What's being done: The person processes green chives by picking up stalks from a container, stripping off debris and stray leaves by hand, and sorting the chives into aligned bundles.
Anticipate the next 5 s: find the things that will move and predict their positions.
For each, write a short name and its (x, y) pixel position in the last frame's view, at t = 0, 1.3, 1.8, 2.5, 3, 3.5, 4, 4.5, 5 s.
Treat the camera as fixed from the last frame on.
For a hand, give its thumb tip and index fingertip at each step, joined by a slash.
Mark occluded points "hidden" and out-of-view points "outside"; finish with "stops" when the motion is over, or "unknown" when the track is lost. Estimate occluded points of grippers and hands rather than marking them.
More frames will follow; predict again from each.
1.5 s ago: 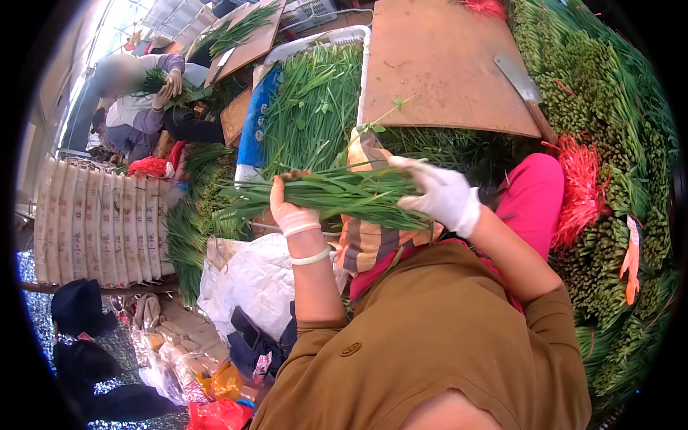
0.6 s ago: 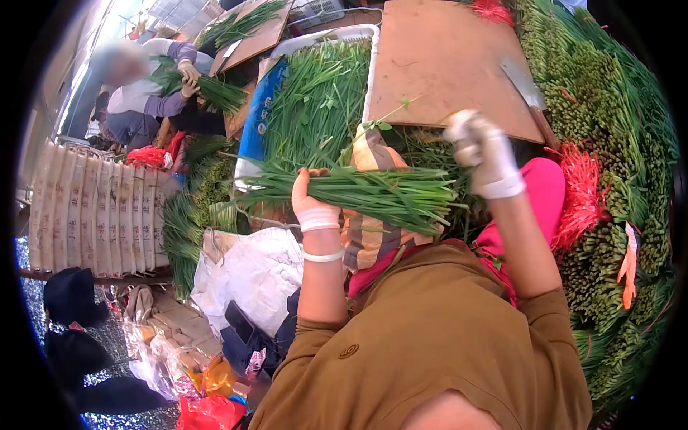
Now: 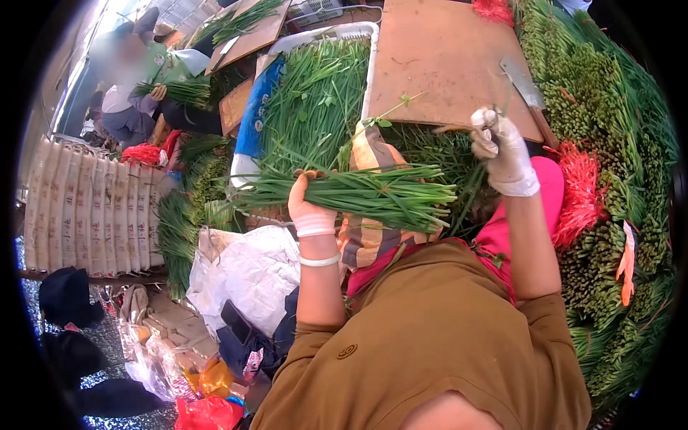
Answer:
bunch of green chives: (355, 193) (341, 193) (327, 194) (328, 195) (316, 201) (357, 190) (362, 193) (364, 194) (352, 192)
left hand: (300, 177)/(300, 174) (276, 191)/(284, 183) (279, 187)/(288, 175) (287, 189)/(285, 178) (301, 190)/(300, 176) (289, 192)/(303, 181) (295, 203)/(304, 191) (296, 212)/(302, 197) (280, 206)/(289, 196)
right hand: (490, 118)/(476, 122) (477, 163)/(473, 148) (380, 136)/(383, 138) (403, 91)/(402, 99) (362, 182)/(363, 173) (444, 206)/(450, 197) (433, 212)/(434, 205) (462, 216)/(458, 206) (411, 154)/(417, 150)

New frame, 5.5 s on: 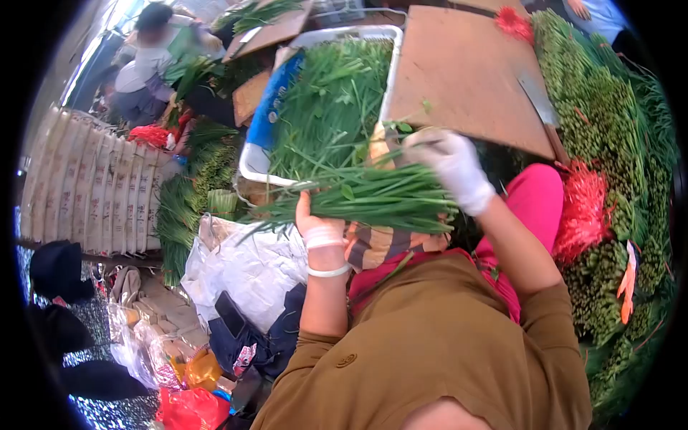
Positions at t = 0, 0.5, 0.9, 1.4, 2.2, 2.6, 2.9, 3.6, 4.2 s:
bunch of green chives: (360, 199) (334, 176) (359, 138) (474, 73) (411, 152) (353, 144) (334, 149) (399, 177) (399, 202)
left hand: (303, 192)/(310, 184) (359, 185)/(357, 171) (407, 167)/(399, 140) (319, 173)/(323, 138) (389, 142)/(421, 135) (353, 158)/(376, 152) (340, 174)/(353, 160) (405, 218)/(407, 191) (398, 245)/(403, 213)
right hand: (415, 151)/(410, 149) (391, 201)/(380, 139) (396, 220)/(396, 173) (475, 137)/(470, 117) (426, 230)/(394, 207) (429, 244)/(401, 222) (595, 98)/(589, 61) (460, 158)/(461, 141) (581, 134)/(577, 126)

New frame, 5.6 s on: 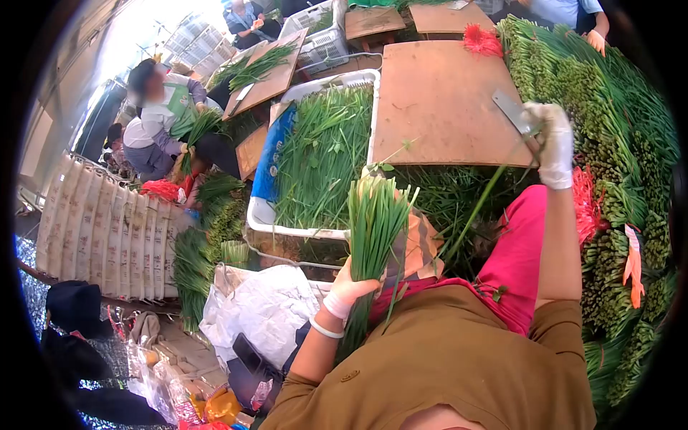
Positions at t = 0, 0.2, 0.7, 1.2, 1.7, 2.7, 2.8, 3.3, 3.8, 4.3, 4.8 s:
bunch of green chives: (370, 249) (382, 249) (374, 245) (370, 245) (359, 246) (334, 252) (333, 250) (367, 255) (378, 262) (388, 265) (381, 265)
left hand: (381, 285)/(384, 260) (390, 284)/(390, 250) (382, 279)/(381, 250) (381, 272)/(371, 242) (372, 273)/(362, 244) (345, 281)/(350, 254) (344, 282)/(351, 253) (372, 289)/(373, 256) (378, 287)/(379, 258) (376, 290)/(378, 268) (376, 289)/(376, 266)
right hand: (541, 103)/(534, 102) (453, 163)/(447, 157) (491, 127)/(488, 123) (409, 208)/(412, 204) (440, 178)/(435, 157) (509, 171)/(510, 171) (490, 199)/(487, 190) (416, 176)/(414, 150) (413, 211)/(409, 192) (428, 198)/(423, 184) (538, 119)/(524, 121)

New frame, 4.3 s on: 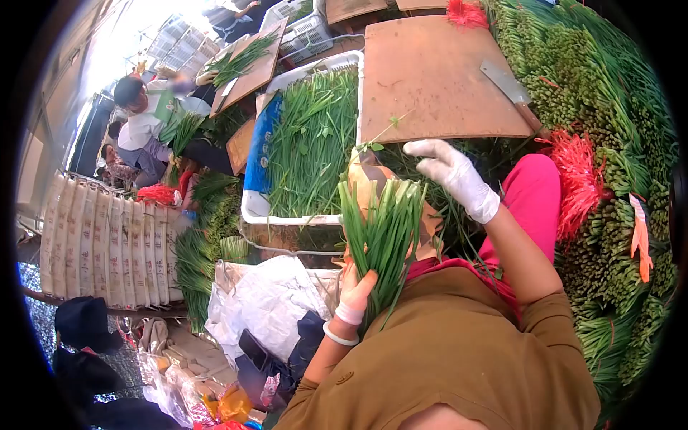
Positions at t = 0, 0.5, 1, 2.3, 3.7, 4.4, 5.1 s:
bunch of green chives: (383, 247) (376, 247) (365, 245) (378, 252) (378, 251) (373, 248) (378, 245)
left hand: (372, 274)/(373, 251) (372, 273)/(370, 249) (364, 274)/(354, 250) (367, 284)/(358, 261) (364, 272)/(365, 250) (358, 264)/(365, 245) (359, 258)/(360, 240)
right hand: (417, 172)/(410, 158) (528, 81)/(513, 84) (483, 107)/(478, 108) (431, 186)/(432, 186) (433, 163)/(430, 163) (438, 197)/(432, 197) (437, 195)/(431, 196)

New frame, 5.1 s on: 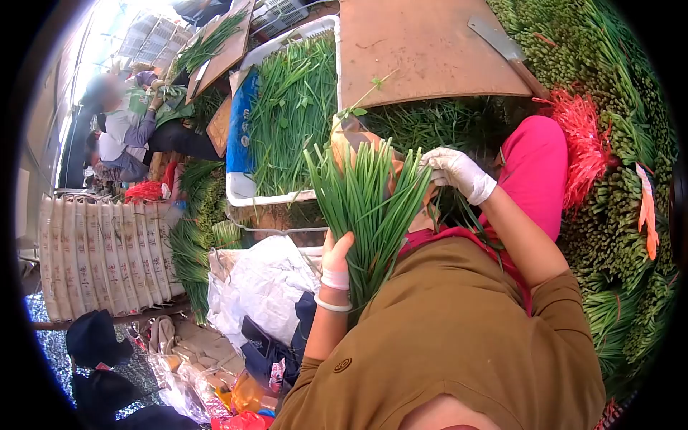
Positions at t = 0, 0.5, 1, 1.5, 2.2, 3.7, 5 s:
bunch of green chives: (369, 219) (369, 217) (386, 210) (386, 211) (400, 209) (408, 199) outside
left hand: (349, 235)/(348, 215) (352, 236)/(347, 215) (393, 251)/(352, 212) (390, 253)/(352, 211) (395, 259)/(371, 216) (392, 261)/(380, 221) (352, 237)/(354, 214)
right hand: (429, 160)/(423, 162) (457, 123)/(452, 132) (420, 151)/(420, 151) (427, 139)/(404, 151) (396, 176)/(397, 169) (393, 158)/(384, 149) outside

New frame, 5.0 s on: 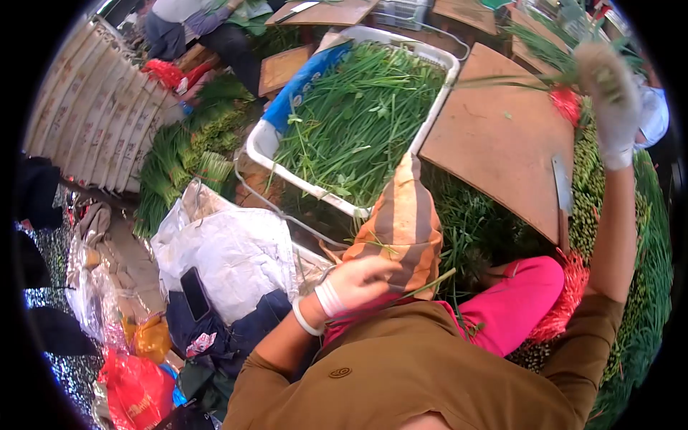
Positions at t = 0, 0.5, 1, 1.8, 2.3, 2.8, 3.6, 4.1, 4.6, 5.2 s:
bunch of green chives: (575, 62) (540, 161) (539, 160) (537, 151) (545, 152) (549, 163) stops
bunch of green chives: hidden hidden (382, 95) (382, 95) (402, 90) (389, 74) (374, 99) (385, 103) (501, 5) (477, 192)
left hand: (383, 285)/(394, 266) (337, 153)/(327, 134) (370, 90)/(369, 65) (424, 69)/(400, 53) (425, 77)/(408, 53) (414, 57)/(402, 41) (371, 68)/(379, 59) (390, 132)/(371, 94) (369, 191)/(365, 171) (449, 201)/(475, 205)
right hand: (587, 77)/(588, 58) (502, 200)/(500, 195) (500, 196)/(498, 190) (498, 189)/(495, 184) (527, 208)/(525, 205) (546, 223)/(545, 210) (378, 92)/(400, 46) (386, 69)/(392, 61) outside (466, 252)/(470, 234)

